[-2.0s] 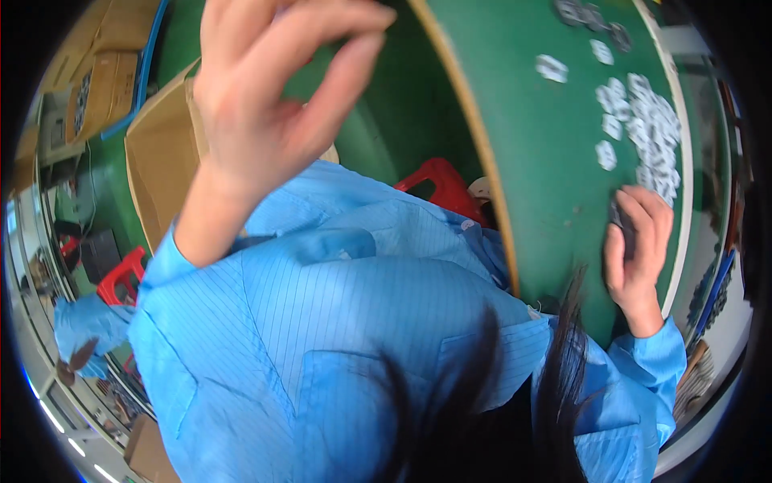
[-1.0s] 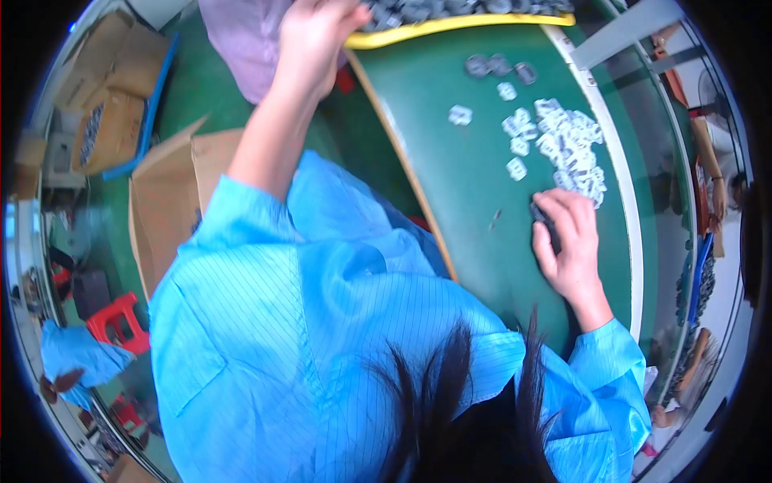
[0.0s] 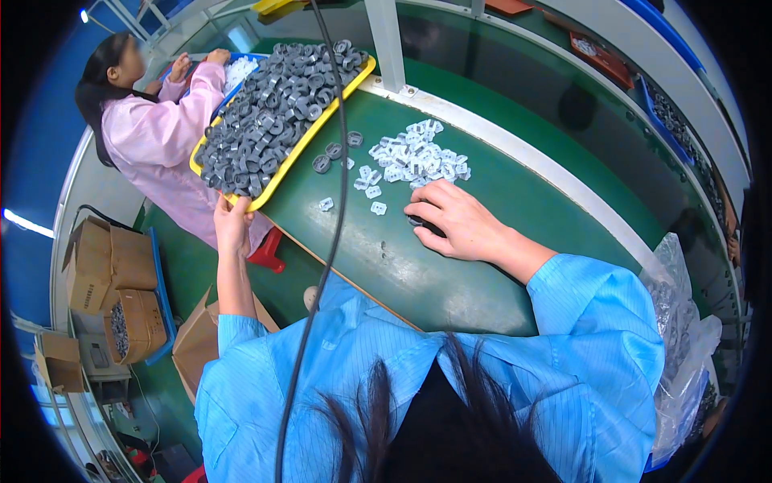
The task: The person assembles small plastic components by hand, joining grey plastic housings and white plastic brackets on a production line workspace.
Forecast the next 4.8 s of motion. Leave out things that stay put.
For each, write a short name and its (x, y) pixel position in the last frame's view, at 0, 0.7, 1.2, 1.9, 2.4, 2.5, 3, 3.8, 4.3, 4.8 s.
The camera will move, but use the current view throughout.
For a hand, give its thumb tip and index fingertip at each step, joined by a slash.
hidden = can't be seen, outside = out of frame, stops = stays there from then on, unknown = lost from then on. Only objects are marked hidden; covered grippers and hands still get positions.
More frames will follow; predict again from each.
grey plastic housing: (355, 139) (355, 139) (355, 139) (405, 114) (415, 102) (418, 102) (420, 98) (431, 118) (430, 108) (445, 100)
grey plastic housing: (420, 221) (415, 217) (416, 212) (417, 204) stops
white plastic bracket: hidden hidden hidden (441, 128) (433, 115) (432, 112) (422, 97) (431, 119) (430, 109) (446, 100)
left hand: (246, 196)/(242, 191) (240, 201)/(235, 195) (354, 184)/(326, 149) (413, 122)/(401, 107) (422, 116)/(417, 96) (423, 116)/(420, 92) (429, 111)/(424, 90) (432, 133)/(440, 107) (431, 126)/(440, 100) (432, 134)/(436, 100)
right hand: (423, 230)/(413, 211) (421, 227)/(412, 212) (400, 210)/(390, 191) (450, 131)/(446, 119) (438, 124)/(442, 121) (437, 118)/(439, 117) (426, 97)/(427, 98) (436, 122)/(435, 119) (450, 101)/(439, 102) (446, 97)/(444, 88)

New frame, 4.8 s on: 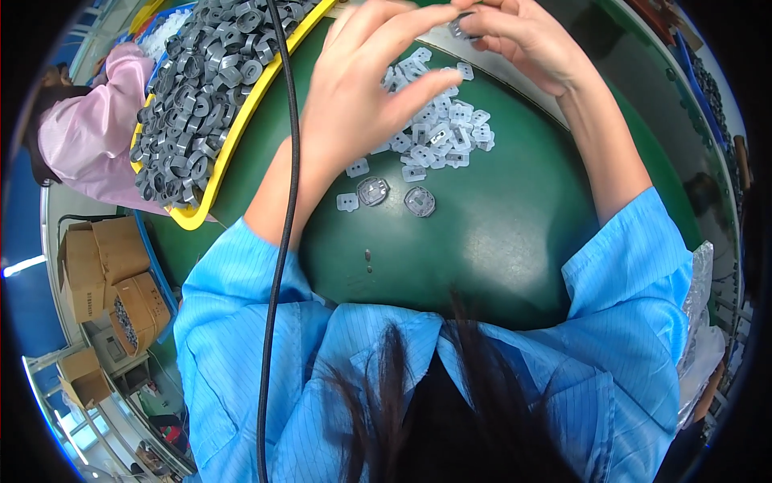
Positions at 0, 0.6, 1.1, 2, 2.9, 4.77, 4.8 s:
grey plastic housing: (461, 27) hidden hidden hidden (641, 117) stops
grey plastic housing: (420, 200) (422, 196) (401, 9) (411, 23) (448, 35) (530, 19) (531, 18)
white plastic bracket: (461, 27) hidden hidden hidden (641, 117) stops
white plastic bracket: hidden hidden hidden (452, 0) (457, 28) (530, 18) (531, 17)
left hand: (442, 86)/(451, 31) (427, 209)/(429, 169) (410, 15)/outside (434, 38)/(415, 10) (454, 54)/(457, 21) (374, 41)/(367, 21) (377, 54)/(369, 28)
right hand: (462, 22)/(457, 8) (480, 46)/(479, 32) (475, 55)/(480, 47) (450, 21)/(448, 21) (452, 36)/(440, 32) (520, 14)/(518, 11) (522, 17)/(519, 12)

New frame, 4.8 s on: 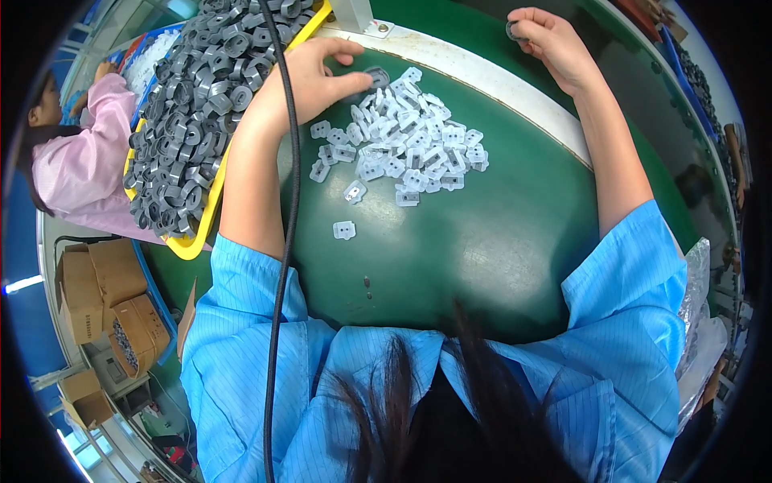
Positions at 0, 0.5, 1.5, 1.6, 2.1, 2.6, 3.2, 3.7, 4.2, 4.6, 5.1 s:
grey plastic housing: (516, 30) (562, 71) stops
grey plastic housing: hidden (392, 52) (388, 53) (390, 54) (416, 43) (434, 26) (487, 39) (525, 53) stops
grey plastic housing: (376, 77) (365, 64) hidden hidden (390, 59) (422, 65) (366, 37) (356, 43) (376, 37) (394, 37) (410, 45)
white plastic bracket: (516, 30) (562, 71) stops
white plastic bracket: hidden (409, 77) (418, 38) (418, 37) (416, 42) hidden hidden (525, 53) stops
white plastic bracket: hidden hidden hidden hidden hidden hidden hidden (420, 82) (410, 54) (401, 31) (411, 44)
left hand: (363, 77)/(354, 49) (386, 75)/(368, 52) (417, 62)/(398, 36) (418, 61)/(402, 38) (416, 63)/(421, 22) (447, 71)/(429, 5) (364, 39)/(370, 27) (348, 39)/(352, 28) (392, 52)/(375, 22) (413, 52)/(397, 24) (428, 59)/(415, 26)
right hand: (506, 27)/(502, 22) (418, 75)/(429, 67) (419, 46)/(423, 40) (419, 41)/(416, 36) (417, 44)/(411, 47) (426, 37)/(436, 24) (414, 67)/(435, 64) (435, 82)/(423, 73) (417, 63)/(427, 54) (405, 35)/(407, 32) (414, 36)/(411, 29)

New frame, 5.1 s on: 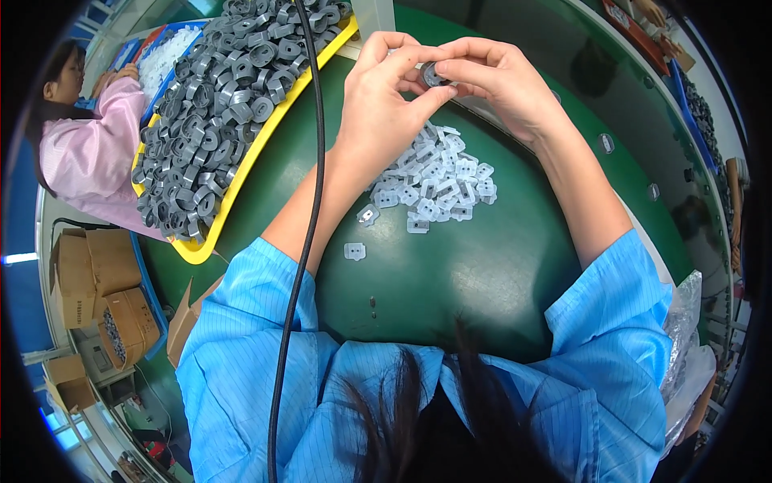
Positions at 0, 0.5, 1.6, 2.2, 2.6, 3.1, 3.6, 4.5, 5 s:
grey plastic housing: (434, 75) (429, 88) (596, 134) stops
grey plastic housing: hidden hidden (397, 80) (396, 72) (424, 74) (432, 80) (448, 95) (442, 97) (498, 76)
white plastic bracket: (435, 74) (429, 88) (596, 134) stops
white plastic bracket: hidden hidden hidden (437, 98) (436, 72) (433, 78) (447, 92) (441, 96) hidden
left hand: (449, 90)/(441, 55) (431, 101)/(447, 66) (400, 76)/(401, 57) (396, 68)/(405, 49) (425, 81)/(425, 62) (437, 91)/(431, 55) (443, 107)/(447, 77) (443, 111)/(449, 84) (399, 67)/(397, 34)
right hand: (439, 65)/(436, 57) (437, 87)/(439, 79) (419, 114)/(432, 109) (436, 96)/(455, 88) (433, 68)/(436, 71) (432, 77)/(443, 80) (442, 88)/(444, 86) (445, 96)/(436, 78) (494, 75)/(495, 63)

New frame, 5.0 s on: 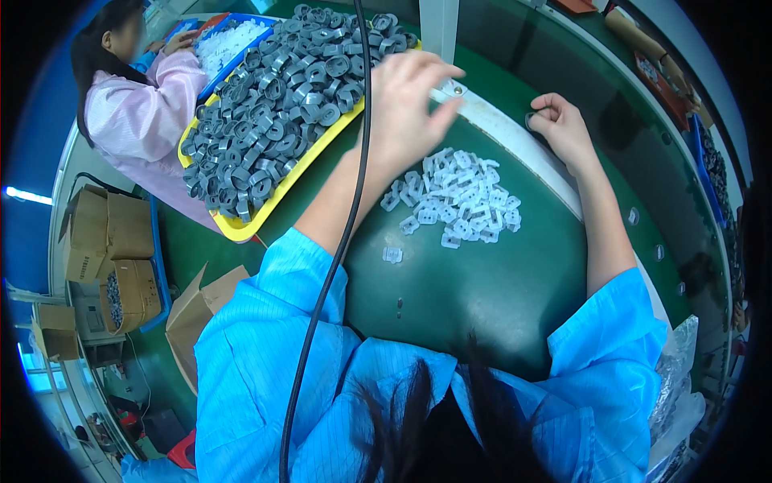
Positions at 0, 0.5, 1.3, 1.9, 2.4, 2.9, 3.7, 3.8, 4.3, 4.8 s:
grey plastic housing: (532, 121) (561, 142) (620, 195) stops
grey plastic housing: hidden hidden hidden (462, 127) (462, 123) (467, 98) (486, 108) (485, 110) (493, 117) (495, 115)
grey plastic housing: hidden hidden hidden hidden (442, 121) (433, 104) (447, 115) (448, 116) (456, 121) (457, 118)
white plastic bracket: hidden hidden hidden hidden hidden (498, 146) (490, 108) (487, 110) (493, 116) (496, 114)
left hand: (452, 102)/(455, 73) (401, 34)/(387, 5) (426, 56)/(422, 50) (462, 137)/(471, 116) (465, 134)/(448, 106) (476, 113)/(459, 89) (489, 127)/(478, 95) (488, 128)/(477, 95) (494, 133)/(491, 101) (494, 135)/(501, 99)
right hand: (529, 119)/(530, 108) (527, 108)/(530, 87) (488, 150)/(481, 138) (484, 150)/(485, 139) (483, 144)/(486, 132) (488, 148)/(507, 140) (491, 107)/(496, 107) (491, 111)/(496, 111) (491, 109)/(484, 113) (493, 119)/(491, 111)

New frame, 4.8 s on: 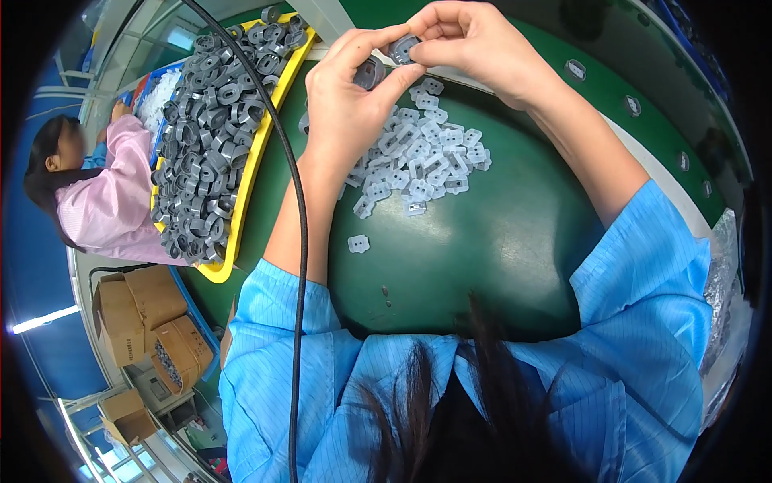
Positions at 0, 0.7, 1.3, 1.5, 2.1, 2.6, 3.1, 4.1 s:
grey plastic housing: (407, 50) (461, 30) (497, 21) stops
grey plastic housing: (369, 72) (367, 72) (395, 63) (389, 61) (401, 29) (401, 34) (425, 52) (486, 22)
grey plastic housing: hidden hidden (375, 81) (372, 75) (379, 49) (377, 51) (389, 53) (368, 50)
white plastic bracket: (407, 48) (461, 29) (497, 21) stops
white plastic bracket: hidden hidden (429, 71) (423, 61) (403, 25) (404, 33) (424, 51) hidden
left hand: (421, 71)/(408, 29) (395, 82)/(369, 43) (398, 84)/(372, 66) (401, 78)/(376, 54) (385, 50)/(391, 30) (387, 51)/(384, 32) (390, 52)/(397, 38) (354, 41)/(364, 28)
right hand: (413, 54)/(408, 47) (454, 50)/(453, 30) (432, 70)/(442, 61) (414, 55)/(424, 54) (406, 27)/(416, 31) (409, 38)/(415, 38) (421, 48)/(416, 48) (483, 18)/(484, 10)

